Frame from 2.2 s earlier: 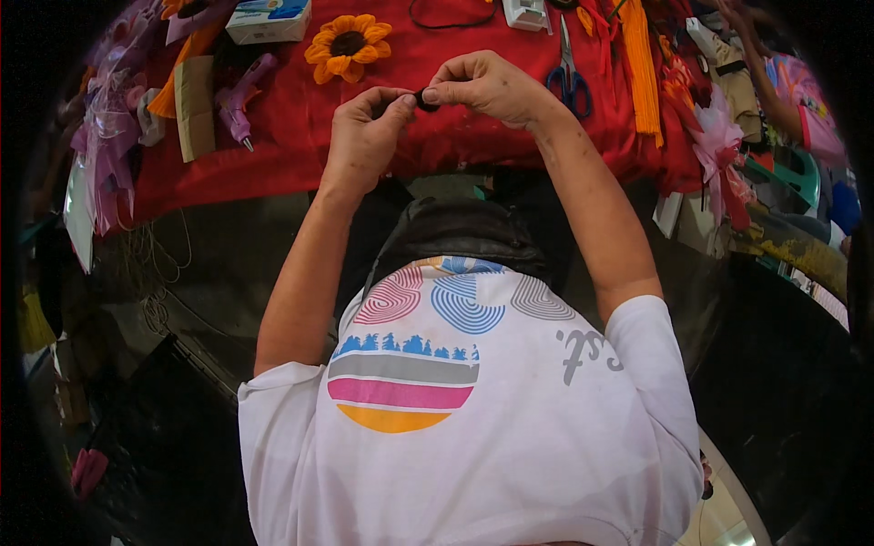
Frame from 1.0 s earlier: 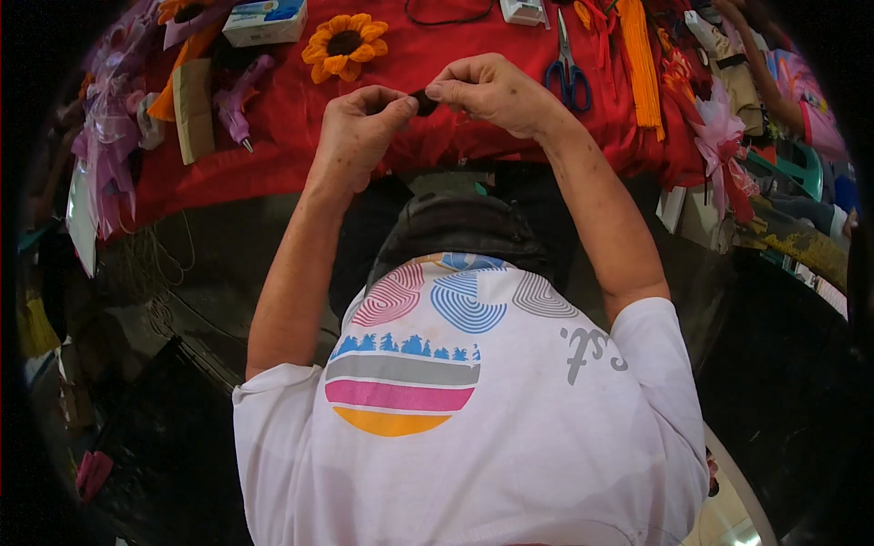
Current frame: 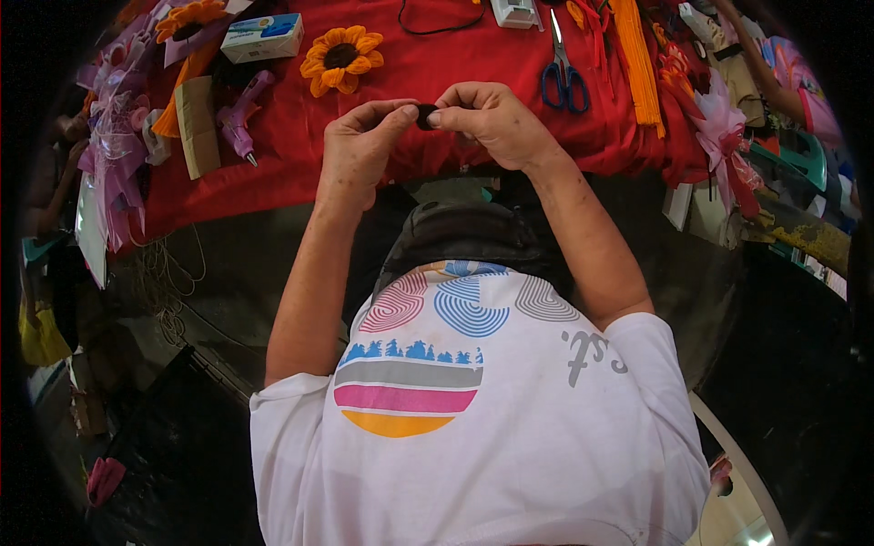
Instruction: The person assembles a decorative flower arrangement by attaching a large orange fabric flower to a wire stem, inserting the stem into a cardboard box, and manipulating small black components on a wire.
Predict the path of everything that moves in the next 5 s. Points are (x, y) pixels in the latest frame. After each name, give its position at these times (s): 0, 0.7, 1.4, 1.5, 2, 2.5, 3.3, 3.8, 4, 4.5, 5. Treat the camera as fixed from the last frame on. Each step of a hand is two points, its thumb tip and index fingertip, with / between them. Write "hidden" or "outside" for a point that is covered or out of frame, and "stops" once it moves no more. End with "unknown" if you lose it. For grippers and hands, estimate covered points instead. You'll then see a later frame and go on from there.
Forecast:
dark coiled pipe cleaner: (425, 116) (424, 128) (416, 102) (415, 102) (409, 104) (410, 103) (410, 105) (410, 107) stops
left hand: (410, 110)/(412, 104) (410, 116)/(417, 119) (406, 104)/(403, 96) (406, 105)/(402, 95) (417, 110)/(405, 97) (415, 111)/(408, 98) (397, 114)/(395, 108) (402, 118)/(407, 103) (404, 122)/(408, 108) (407, 128)/(404, 116) (428, 139)/(415, 119)
right hand: (433, 114)/(431, 115) (432, 125)/(427, 125) (413, 98)/(420, 102) (416, 98)/(423, 99) (419, 101)/(436, 94) (425, 106)/(420, 96) (422, 107)/(420, 96) (425, 110)/(419, 101) stops

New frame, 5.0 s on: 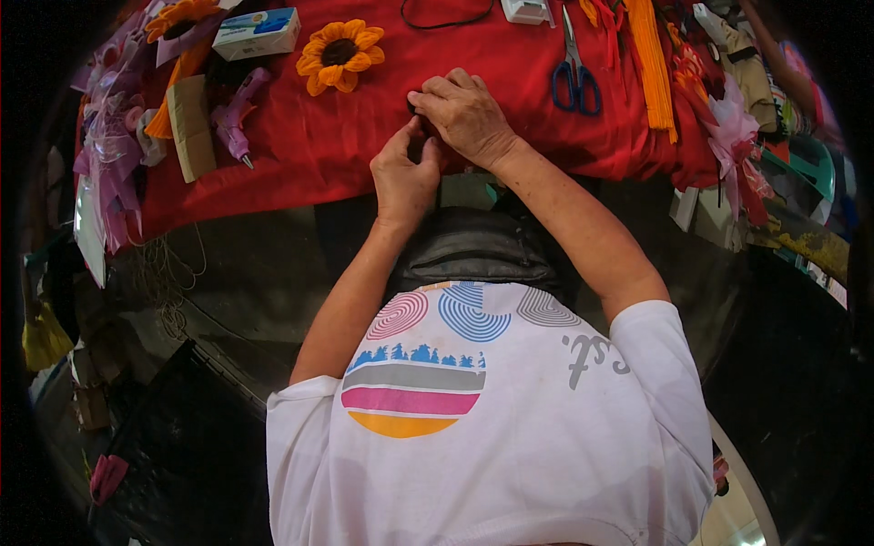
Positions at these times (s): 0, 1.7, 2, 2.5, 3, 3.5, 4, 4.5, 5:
left hand: (431, 139)/(418, 118) (394, 144)/(412, 105) (394, 144)/(410, 107) (401, 153)/(413, 110) (393, 141)/(416, 106) stops
right hand: (427, 113)/(417, 100) (435, 105)/(420, 94) (436, 102)/(426, 91) (442, 116)/(427, 97) (436, 117)/(430, 100) (438, 141)/(447, 129) (443, 104)/(450, 103) (440, 88)/(444, 83) (425, 80)/(427, 81)

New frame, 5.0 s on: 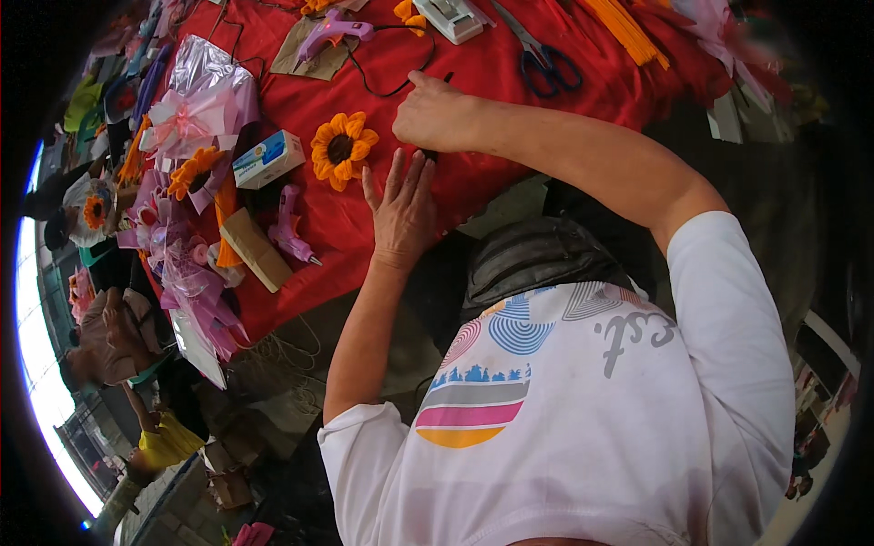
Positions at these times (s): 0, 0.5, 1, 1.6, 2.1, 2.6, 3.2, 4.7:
left hand: (426, 196)/(429, 163) (430, 197)/(430, 162) (429, 195)/(429, 161) (438, 203)/(432, 159) (431, 199)/(427, 161) (426, 197)/(427, 156) (431, 197)/(433, 162) (407, 136)/(409, 128)
right hand: (423, 135)/(425, 133) (416, 130)/(419, 130) (436, 144)/(438, 138) (430, 142)/(436, 138) (426, 159)/(423, 152) (429, 151)/(431, 146) (441, 157)/(435, 147) (439, 164)/(433, 148)

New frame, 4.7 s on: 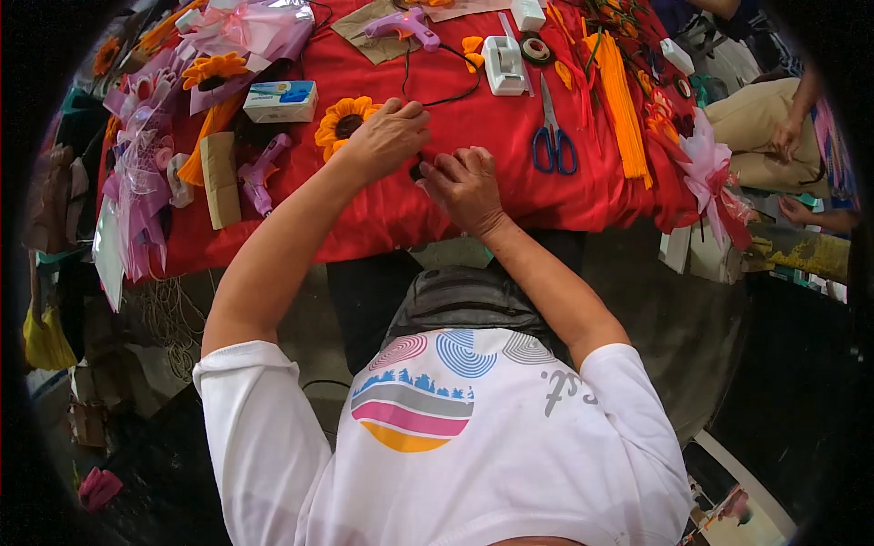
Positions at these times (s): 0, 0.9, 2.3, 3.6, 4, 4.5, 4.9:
left hand: (410, 147)/(416, 141) (401, 169)/(404, 160) (413, 175)/(410, 171) (412, 169)/(412, 167) (415, 180)/(415, 182) (414, 186)/(412, 192) (418, 200)/(414, 198)

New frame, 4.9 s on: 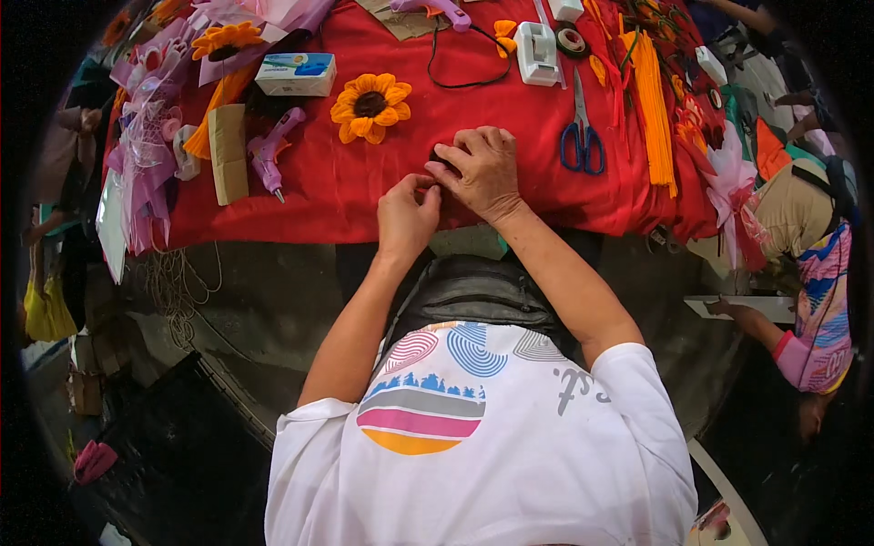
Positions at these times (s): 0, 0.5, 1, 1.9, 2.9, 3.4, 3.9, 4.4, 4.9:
left hand: (435, 185)/(431, 182) (403, 180)/(431, 155) (402, 175)/(433, 154) (403, 180)/(434, 155) (428, 173)/(434, 159) (433, 169)/(439, 159) stops
right hand: (435, 166)/(443, 150) (441, 170)/(443, 148) (440, 171)/(443, 147) (432, 206)/(460, 202) (462, 169)/(467, 162) (474, 169)/(479, 163) (460, 142)/(463, 129) (450, 142)/(456, 130) (452, 147)/(456, 139)

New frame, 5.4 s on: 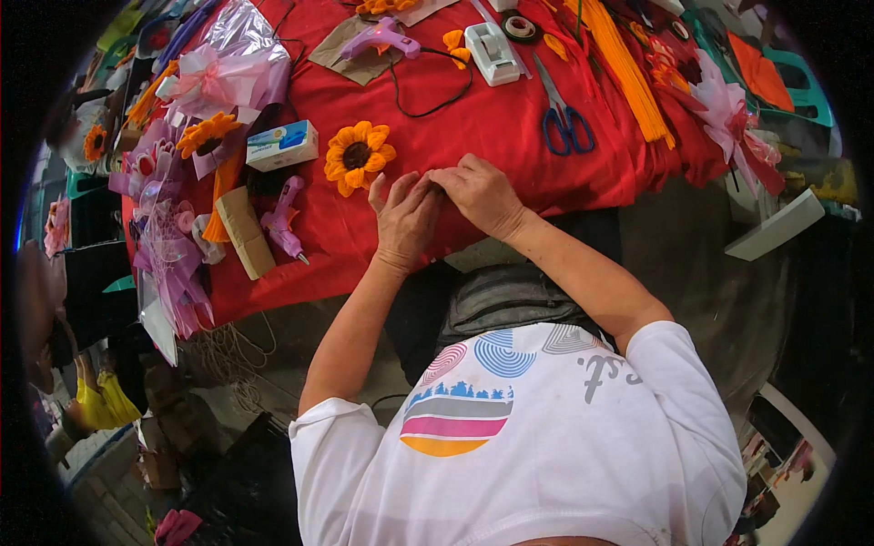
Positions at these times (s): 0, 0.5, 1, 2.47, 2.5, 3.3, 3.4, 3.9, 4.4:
right hand: (448, 186)/(435, 174) (464, 173)/(461, 163) (453, 166)/(454, 164) (445, 174)/(448, 168) (445, 175)/(448, 169) (442, 177)/(441, 172) stops

